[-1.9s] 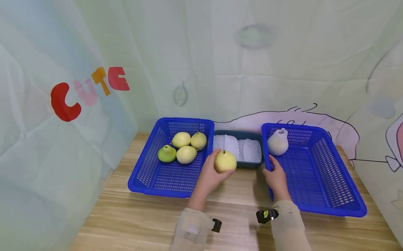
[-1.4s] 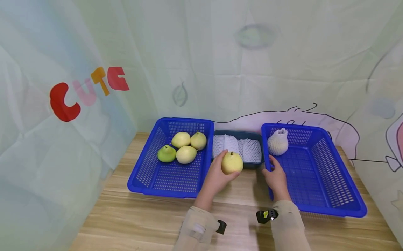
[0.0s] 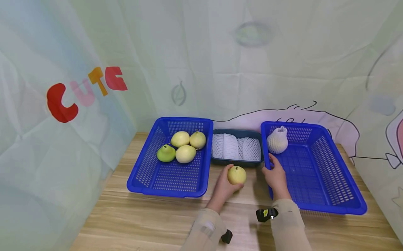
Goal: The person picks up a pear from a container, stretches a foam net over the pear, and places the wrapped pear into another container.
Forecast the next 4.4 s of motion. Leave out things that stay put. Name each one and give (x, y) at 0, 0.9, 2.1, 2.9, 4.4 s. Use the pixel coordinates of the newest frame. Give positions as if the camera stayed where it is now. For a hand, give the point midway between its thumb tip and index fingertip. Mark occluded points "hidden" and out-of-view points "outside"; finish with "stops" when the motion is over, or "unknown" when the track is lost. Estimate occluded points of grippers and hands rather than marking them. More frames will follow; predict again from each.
white foam net sleeve: (230, 147) (230, 147) (230, 147) (229, 146) (216, 163)
left hand: (230, 173) (229, 177) (201, 164) (202, 166) (204, 156)
right hand: (259, 160) (259, 160) (253, 151) (226, 148) (217, 164)

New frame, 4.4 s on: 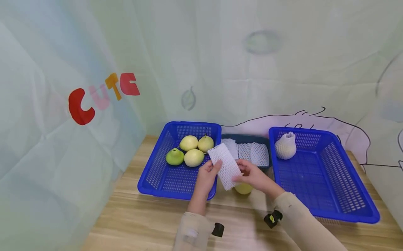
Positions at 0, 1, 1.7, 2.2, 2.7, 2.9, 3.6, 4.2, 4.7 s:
yellow pear: (243, 187) (243, 187) (243, 187) (243, 187) (243, 187) (243, 187) (243, 187) (242, 180) (250, 142)
white foam net sleeve: (225, 166) (239, 167) (235, 168) (238, 171) (235, 173) (235, 172) (220, 165) (228, 169) (228, 168)
left hand: (213, 160) (217, 164) (211, 159) (223, 163) (210, 158) (211, 158) (213, 165) (220, 171) (220, 169)
right hand: (225, 168) (241, 158) (243, 159) (237, 162) (245, 159) (244, 158) (240, 166) (234, 178) (245, 143)

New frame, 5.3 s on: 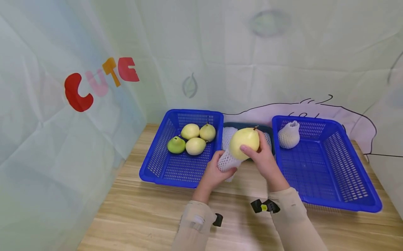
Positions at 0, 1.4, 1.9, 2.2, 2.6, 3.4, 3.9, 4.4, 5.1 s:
yellow pear: (244, 144) (239, 147) (242, 153) (237, 154) (237, 154) (242, 161) (240, 159) (235, 159) (238, 164)
white foam net sleeve: (229, 162) (231, 165) (237, 165) (230, 163) (227, 161) (239, 164) (236, 161) (233, 162) (236, 170)
left hand: (224, 160) (228, 155) (234, 153) (230, 152) (232, 152) (234, 161) (231, 160) (228, 159) (231, 160)
right hand: (238, 138) (231, 141) (235, 142) (234, 144) (236, 144) (243, 145) (244, 147) (251, 142) (236, 148)

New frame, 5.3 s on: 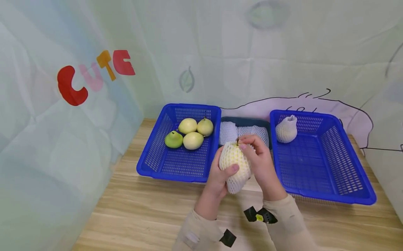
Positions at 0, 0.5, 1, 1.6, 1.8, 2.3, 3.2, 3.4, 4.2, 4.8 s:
yellow pear: (235, 162) (242, 171) (234, 165) (238, 165) (238, 167) (249, 158) (258, 160) (257, 163) (254, 161) (307, 124)
white foam net sleeve: (235, 167) (242, 173) (234, 164) (238, 162) (238, 165) (250, 155) (259, 158) (258, 161) (256, 158) (309, 122)
left hand: (228, 153) (234, 159) (226, 150) (230, 147) (232, 147) (232, 150) (242, 157) (243, 158) (240, 157) (207, 157)
right hand: (233, 144) (246, 144) (237, 143) (230, 148) (230, 150) (244, 141) (249, 155) (249, 153) (245, 159) (298, 120)

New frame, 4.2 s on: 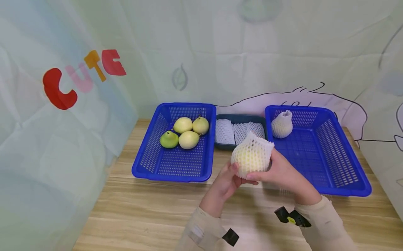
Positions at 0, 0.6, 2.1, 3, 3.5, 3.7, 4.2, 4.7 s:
yellow pear: (251, 159) (302, 119) (302, 132) stops
white foam net sleeve: (252, 156) (304, 117) (303, 130) stops
left hand: (236, 156) (203, 156) (204, 161) (203, 161) (204, 161) (204, 161) (204, 161) (200, 149)
right hand: (242, 157) (293, 115) (297, 128) (296, 129) (297, 131) (302, 128) (268, 143) (261, 149)

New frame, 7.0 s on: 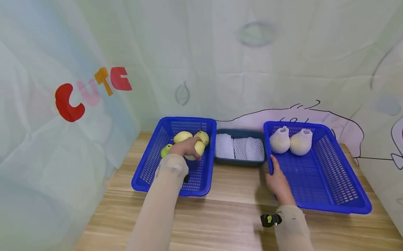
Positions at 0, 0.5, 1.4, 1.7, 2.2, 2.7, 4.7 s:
yellow pear: (196, 149) (193, 146) (212, 146) (225, 148) (243, 157) (244, 161) (242, 179)
left hand: (194, 149) (191, 144) (206, 142) (219, 144) (237, 153) (239, 158) (207, 164)
right hand: (262, 163) (262, 163) (262, 163) (262, 163) (262, 163) (262, 163) (239, 142)

